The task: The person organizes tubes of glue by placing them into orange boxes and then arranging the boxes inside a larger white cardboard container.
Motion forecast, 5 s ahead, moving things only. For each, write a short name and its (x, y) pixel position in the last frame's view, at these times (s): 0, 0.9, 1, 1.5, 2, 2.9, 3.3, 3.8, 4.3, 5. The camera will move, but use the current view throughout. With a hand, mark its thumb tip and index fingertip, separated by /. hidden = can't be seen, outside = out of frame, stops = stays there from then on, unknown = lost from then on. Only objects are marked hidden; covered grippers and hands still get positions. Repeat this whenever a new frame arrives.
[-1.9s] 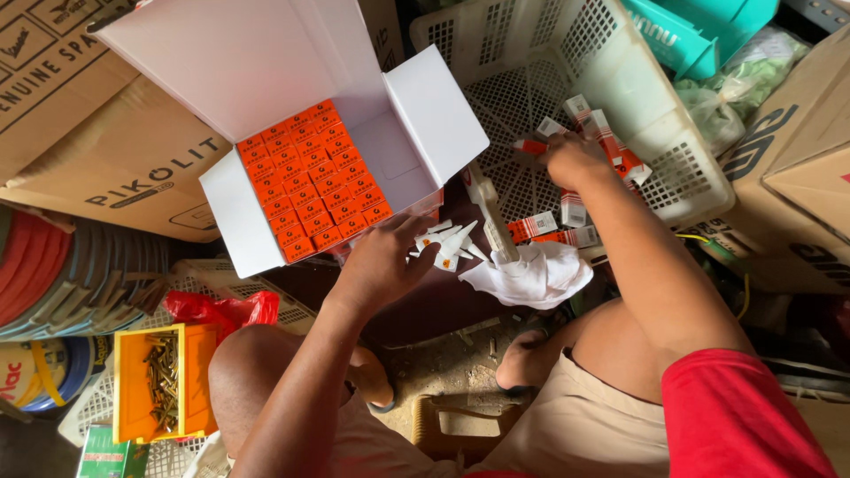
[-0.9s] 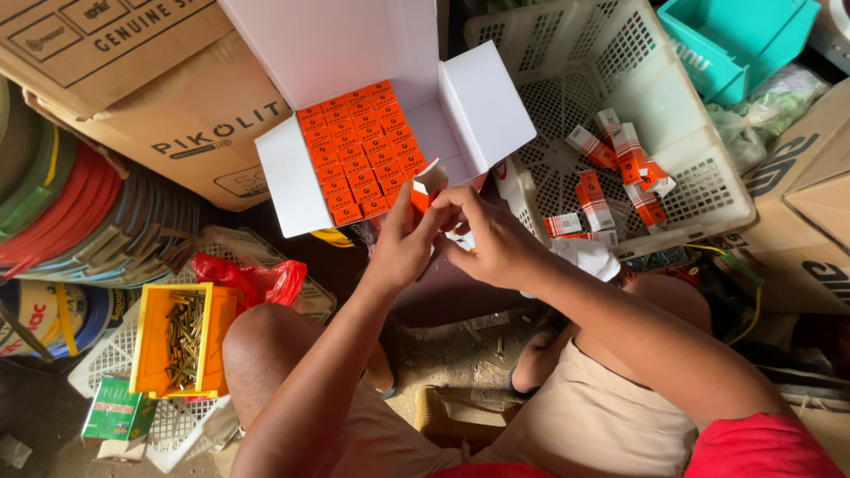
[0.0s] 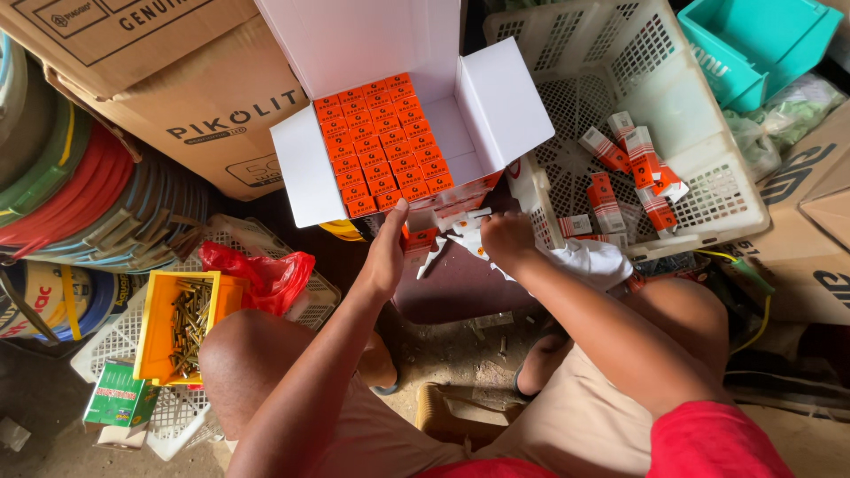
small orange and white glue box: (420, 236) (440, 288) (442, 289) (443, 286) (406, 277) (421, 261) (427, 272) (449, 290) (446, 278) (452, 271)
white glue tube with pointed nozzle: hidden (480, 245) (482, 246) (461, 226) (430, 228) (439, 224) (443, 222) (462, 216) (448, 217) (464, 218)
white cloth rag: (584, 264) (584, 264) (584, 264) (584, 264) (561, 271) (464, 207) (502, 233) (468, 223) (480, 232) (483, 281)
left hand: (428, 192)/(441, 223) (459, 256)/(477, 261) (464, 256)/(482, 268) (460, 254)/(476, 242) (431, 239)/(450, 245) (419, 235)/(443, 242) (422, 218)/(467, 235) (465, 224)/(491, 281) (457, 223)/(467, 218) (466, 224)/(479, 210)
right hand: (494, 230)/(493, 230) (499, 222)/(502, 240) (498, 225)/(500, 240) (522, 195)/(514, 180) (576, 266)/(573, 242) (440, 264)/(434, 242) (539, 187)/(519, 180) (466, 220)/(470, 201) (470, 204)/(472, 203) (486, 198)/(490, 235)

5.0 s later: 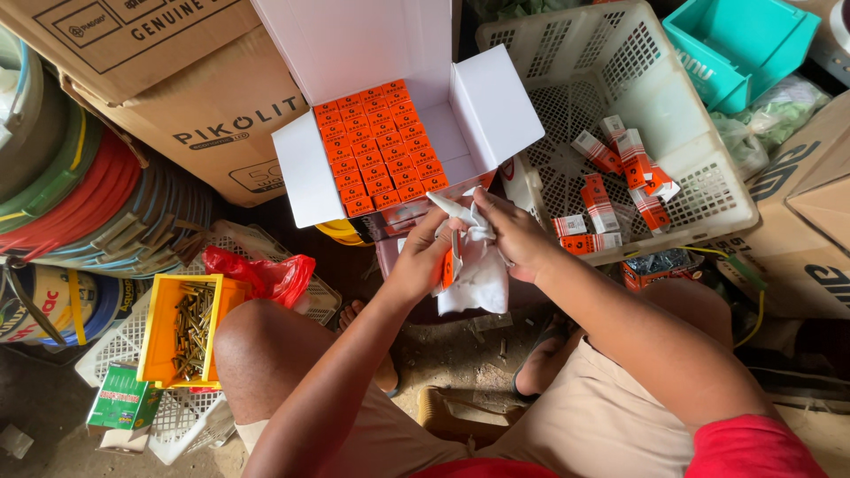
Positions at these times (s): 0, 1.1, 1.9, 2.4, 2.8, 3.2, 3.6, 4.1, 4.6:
small orange and white glue box: (448, 266) (438, 268) (432, 284) (423, 252) (429, 243) (432, 254) (432, 257) stops
white glue tube with pointed nozzle: (458, 212) (443, 212) (464, 264) (480, 255) (456, 294) (459, 290) (462, 279) hidden hidden
white cloth rag: (475, 268) (469, 220) (511, 268) (504, 259) (477, 279) (477, 275) (476, 243) (466, 239) (463, 239)
left hand: (460, 220)/(473, 206) (448, 218)/(467, 227) (464, 249)/(480, 267) (404, 200)/(444, 225) (421, 200)/(436, 223) (423, 218)/(449, 239) (419, 211)/(421, 220) (411, 211)/(448, 226) (425, 217)/(452, 243)
right hand: (479, 193)/(483, 228) (462, 226)/(458, 209) (468, 227)/(460, 229) (478, 217)/(469, 223) (439, 261)/(433, 237) (442, 256)/(443, 232) (452, 252)/(427, 212) (454, 240)/(454, 223) (459, 229)/(462, 234)

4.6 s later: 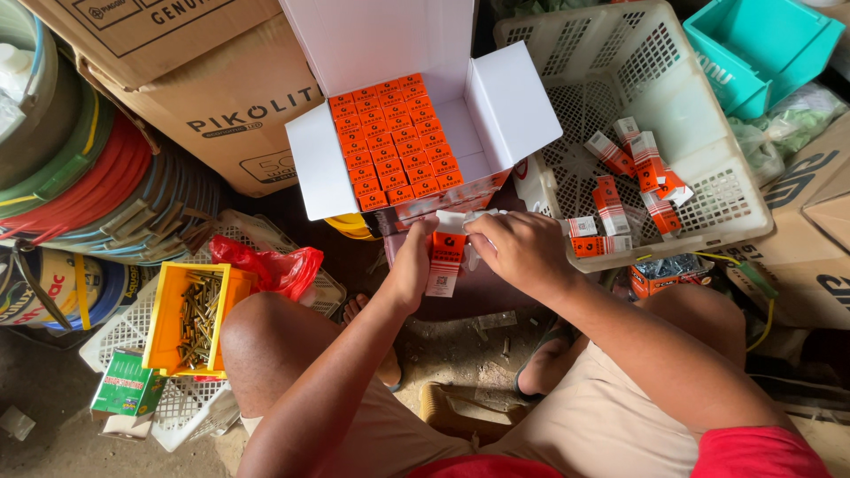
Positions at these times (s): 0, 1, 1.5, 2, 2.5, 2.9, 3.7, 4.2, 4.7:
small orange and white glue box: (445, 260) (446, 266) (452, 269) (454, 264) (456, 265) (456, 268) (463, 263) (461, 255) (459, 251)
white cloth rag: (479, 239) (518, 253) (513, 245) (507, 250) (507, 268) (503, 268) stops
left hand: (440, 215)/(466, 242) (451, 230)/(469, 247) (452, 228)/(477, 253) (435, 218)/(474, 243) (450, 221)/(478, 244) (467, 230)/(478, 260) (452, 223)/(479, 250) (456, 224)/(478, 233) (457, 226)/(443, 224)
right hand: (475, 229)/(478, 233) (507, 206)/(500, 196) (490, 216)/(489, 205) (488, 220)/(473, 208) (474, 237)/(467, 236) (470, 242)/(468, 234) (478, 233)/(465, 225) stops

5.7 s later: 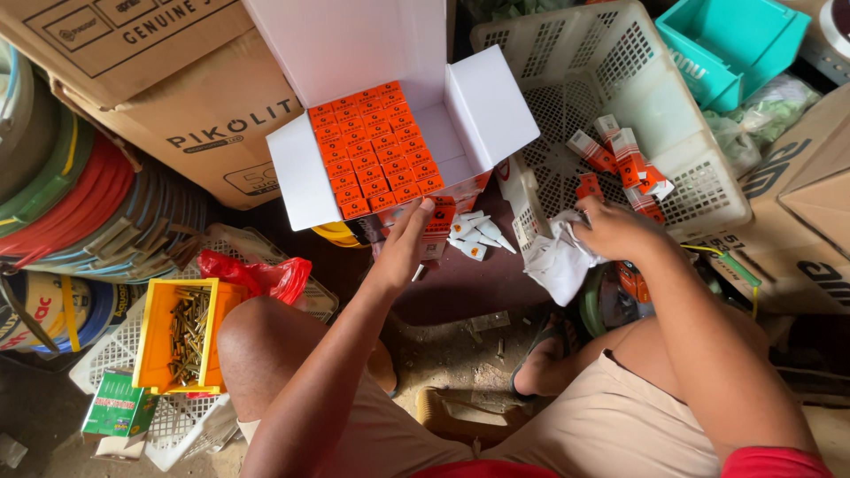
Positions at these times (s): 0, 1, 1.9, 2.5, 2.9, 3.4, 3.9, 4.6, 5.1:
small orange and white glue box: (437, 224) (451, 223) (417, 89) stops
small orange and white glue box: (590, 189) (590, 189) (590, 189) (590, 189) (590, 189) (594, 195) (609, 142) (426, 212) (391, 217)
left hand: (435, 201)/(422, 201) (423, 195)/(451, 192) (437, 190)/(416, 152) (436, 190)/(414, 154) (440, 195)/(416, 149) (480, 190)/(473, 164) (455, 175)/(451, 154) (458, 226)/(433, 195) (364, 203)/(403, 210)
right hand: (575, 223)/(581, 208) (454, 232)/(444, 190) (423, 96)/(414, 81) (419, 97)/(425, 81) (452, 105)/(447, 79) (574, 223)/(598, 185) (599, 159)/(627, 107) (452, 245)/(445, 177) (430, 276)/(408, 271)

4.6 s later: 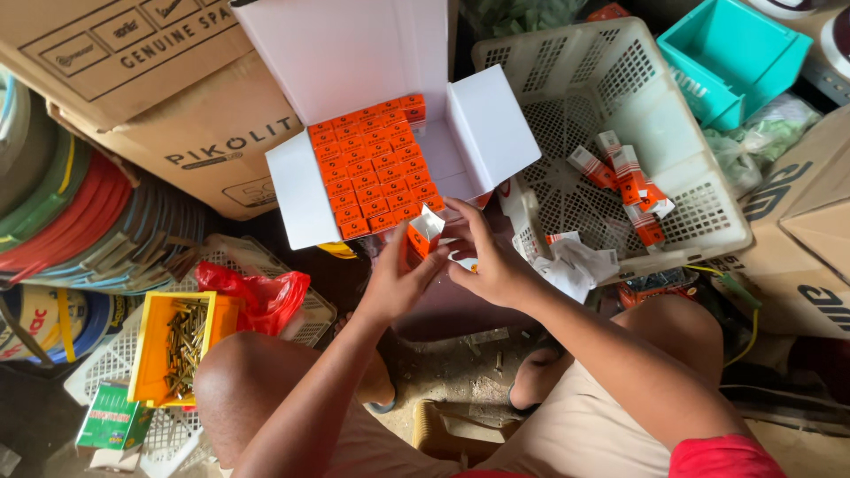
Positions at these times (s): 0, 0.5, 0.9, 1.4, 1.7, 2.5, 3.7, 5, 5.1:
white cloth rag: (574, 267) (574, 267) (574, 267) (574, 267) (574, 267) (524, 244) (520, 231) (490, 241) (505, 235)
small orange and white glue box: (425, 232) (389, 238) (384, 250) (411, 321) (435, 318) (448, 326) (460, 325) stops
white glue tube with pointed nozzle: (425, 273) (425, 273) (428, 245) (460, 261) (463, 253) (471, 261) (461, 240) (442, 228) (447, 230)
left hand: (457, 247)/(433, 214) (363, 224)/(402, 230) (360, 220)/(386, 240) (436, 274)/(451, 264) (456, 271)/(469, 268) (467, 272)/(485, 268) (456, 260)/(474, 254) (442, 254)/(456, 243) (444, 254)/(456, 245)
right hand: (451, 266)/(445, 197) (428, 290)/(406, 284) (431, 266)/(421, 262) (478, 232)/(464, 233) (519, 244)/(521, 207) (576, 223)/(565, 197) (542, 231)/(529, 203) (510, 251)/(493, 241) (533, 238)/(515, 219)

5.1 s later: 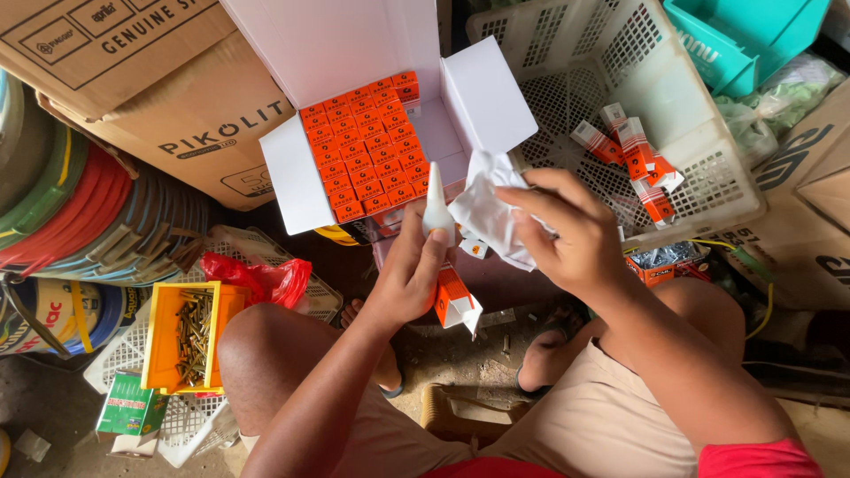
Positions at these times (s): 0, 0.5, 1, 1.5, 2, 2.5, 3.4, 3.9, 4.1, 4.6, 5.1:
white cloth rag: (494, 208) (488, 221) (490, 227) (497, 218) (461, 235) (534, 199) (484, 217) (476, 207) (482, 207) (566, 288) (568, 264)
small orange and white glue box: (454, 299) (434, 292) (396, 295) (400, 297) (404, 304) (443, 294) (433, 300) (451, 306) (452, 307) (435, 282) (431, 279)
white glue tube with pointed nozzle: (437, 207) (432, 213) (419, 218) (430, 223) (433, 249) (437, 215) (445, 211) (459, 226) (463, 226) (442, 211) (447, 220)
left hand: (434, 232)/(448, 223) (433, 236)/(446, 233) (394, 222)/(433, 241) (416, 219)/(474, 219) (433, 238)/(452, 260) (462, 230)/(464, 226) (458, 243)/(459, 225) (466, 251)/(471, 231) (467, 255)/(478, 218) (446, 236)/(455, 199) (427, 224)/(468, 210)
right hand: (524, 211)/(504, 191) (506, 209)/(485, 204) (510, 223)/(491, 216) (514, 223)/(501, 186) (490, 261)/(473, 266) (550, 188)/(542, 162) (497, 232)/(470, 235) (485, 231)/(472, 230) (488, 229)/(465, 218) (567, 247)/(542, 219) (566, 229)/(566, 207)

